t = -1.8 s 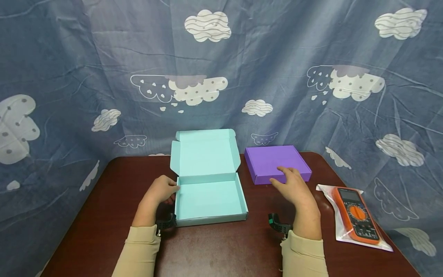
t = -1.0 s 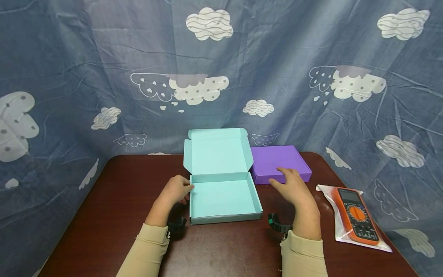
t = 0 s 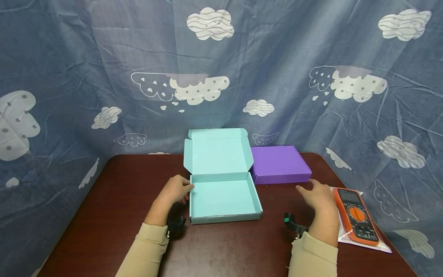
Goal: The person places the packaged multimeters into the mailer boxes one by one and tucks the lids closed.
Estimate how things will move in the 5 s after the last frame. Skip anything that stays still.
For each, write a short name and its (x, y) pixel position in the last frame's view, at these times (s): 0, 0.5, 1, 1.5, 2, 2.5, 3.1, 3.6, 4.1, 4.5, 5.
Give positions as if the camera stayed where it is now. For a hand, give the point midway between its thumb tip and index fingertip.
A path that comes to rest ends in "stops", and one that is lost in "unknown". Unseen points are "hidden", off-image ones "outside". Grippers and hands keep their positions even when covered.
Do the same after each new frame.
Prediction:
orange multimeter in plastic bag: (355, 216) (355, 216) (355, 216) (354, 218) (350, 218) (344, 215) (339, 214) (331, 209) (330, 200) (325, 196) (311, 193)
right hand: (316, 184) (338, 192) (353, 206) (358, 210) (364, 216) (356, 213) (351, 213) (342, 208) (339, 199) (335, 195) (321, 191)

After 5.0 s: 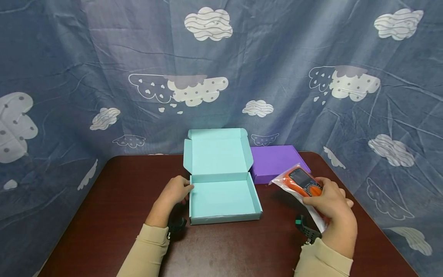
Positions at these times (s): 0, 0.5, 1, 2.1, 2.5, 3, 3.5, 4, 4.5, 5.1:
orange multimeter in plastic bag: (311, 192) (294, 187) (284, 187) (260, 190) (251, 190) (245, 192) (240, 193) (233, 194) (229, 195) (225, 194)
right hand: (321, 191) (303, 188) (292, 188) (268, 192) (260, 192) (253, 194) (246, 195) (238, 195) (235, 195) (231, 195)

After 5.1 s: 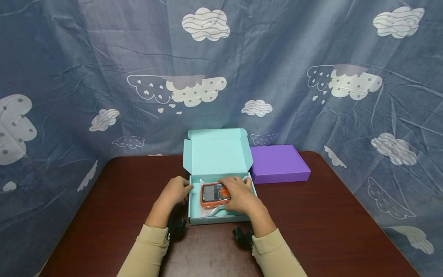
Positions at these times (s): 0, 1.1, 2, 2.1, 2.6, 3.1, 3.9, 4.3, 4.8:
light teal mailer box: (220, 177) (220, 177) (220, 177) (220, 177) (220, 177) (211, 174) (212, 167) stops
orange multimeter in plastic bag: (224, 195) (220, 192) (215, 193) (215, 193) (210, 182) stops
left hand: (201, 191) (201, 191) (200, 192) (200, 192) (199, 187) (195, 180) (198, 167) stops
right hand: (230, 196) (225, 196) (227, 196) (227, 197) (234, 182) (256, 169) (260, 167) stops

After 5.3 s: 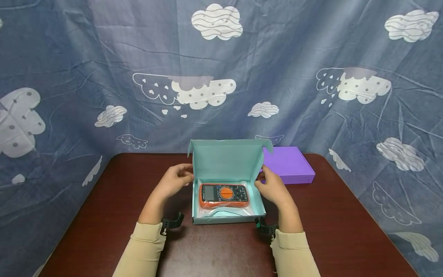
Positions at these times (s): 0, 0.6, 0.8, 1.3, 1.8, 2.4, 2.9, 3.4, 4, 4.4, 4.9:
left hand: (201, 171) (199, 171) (199, 170) (198, 170) (192, 164) (195, 167) (198, 170) (198, 169) (198, 174) (198, 174) (197, 180)
right hand: (267, 175) (264, 179) (265, 178) (265, 176) (265, 173) (274, 169) (271, 167) (261, 169) (257, 175) (256, 178) (257, 179)

